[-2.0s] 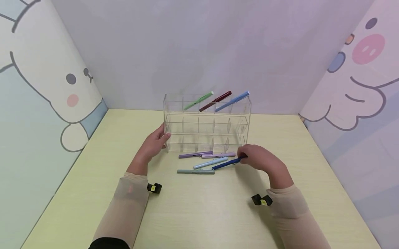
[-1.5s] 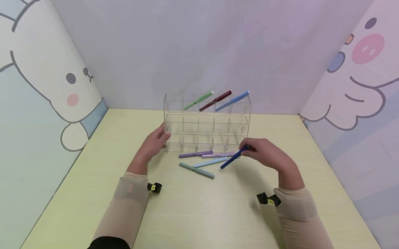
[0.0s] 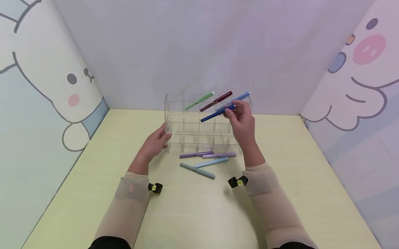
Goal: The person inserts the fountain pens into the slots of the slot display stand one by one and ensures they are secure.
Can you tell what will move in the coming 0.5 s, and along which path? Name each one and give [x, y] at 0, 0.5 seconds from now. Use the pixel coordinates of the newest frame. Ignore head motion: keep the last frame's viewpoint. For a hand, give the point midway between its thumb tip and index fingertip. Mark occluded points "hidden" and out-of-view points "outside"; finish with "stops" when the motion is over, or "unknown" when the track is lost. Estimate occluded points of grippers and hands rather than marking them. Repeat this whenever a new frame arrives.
dark blue fountain pen: [218, 113] [209, 117]
right hand: [230, 106] [218, 109]

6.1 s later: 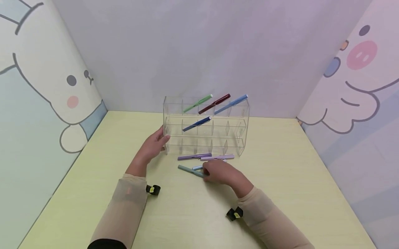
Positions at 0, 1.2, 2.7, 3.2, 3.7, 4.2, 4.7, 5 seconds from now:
gray-green fountain pen: [195, 172] [212, 145] [237, 126] [232, 117] [221, 121] [213, 124] stops
right hand: [205, 179] [225, 151] [251, 119] [247, 111] [234, 113] [226, 116] stops

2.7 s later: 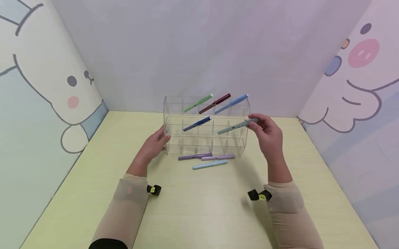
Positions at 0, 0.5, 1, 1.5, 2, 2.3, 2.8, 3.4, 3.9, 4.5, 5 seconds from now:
gray-green fountain pen: [238, 126] [233, 117] [221, 121] [214, 124] stops
right hand: [252, 119] [248, 110] [235, 112] [227, 116] [225, 116] [224, 116] [227, 112] [236, 115] [233, 129] [222, 154] [218, 163]

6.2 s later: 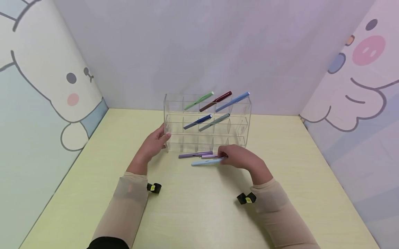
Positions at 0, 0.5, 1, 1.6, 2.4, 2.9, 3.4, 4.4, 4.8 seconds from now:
pale blue fountain pen: [209, 163] [211, 157] [220, 151] [243, 124] [247, 118] [238, 120] [232, 122] stops
right hand: [221, 163] [217, 153] [225, 139] [257, 115] [263, 111] [253, 113] [246, 114] stops

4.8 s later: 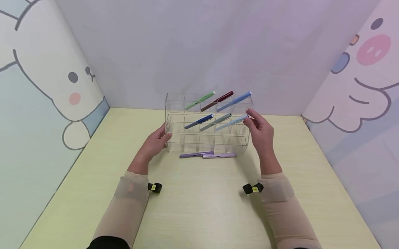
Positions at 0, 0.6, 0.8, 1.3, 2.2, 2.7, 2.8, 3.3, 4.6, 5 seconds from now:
pale lavender fountain pen: [219, 156] [219, 156] [219, 156] [219, 156] [219, 156] [219, 160] [220, 162] [219, 163] [217, 133] [213, 136]
right hand: [248, 114] [259, 111] [255, 116] [238, 142] [226, 162] [228, 165] [229, 165] [230, 166] [224, 128] [217, 132]

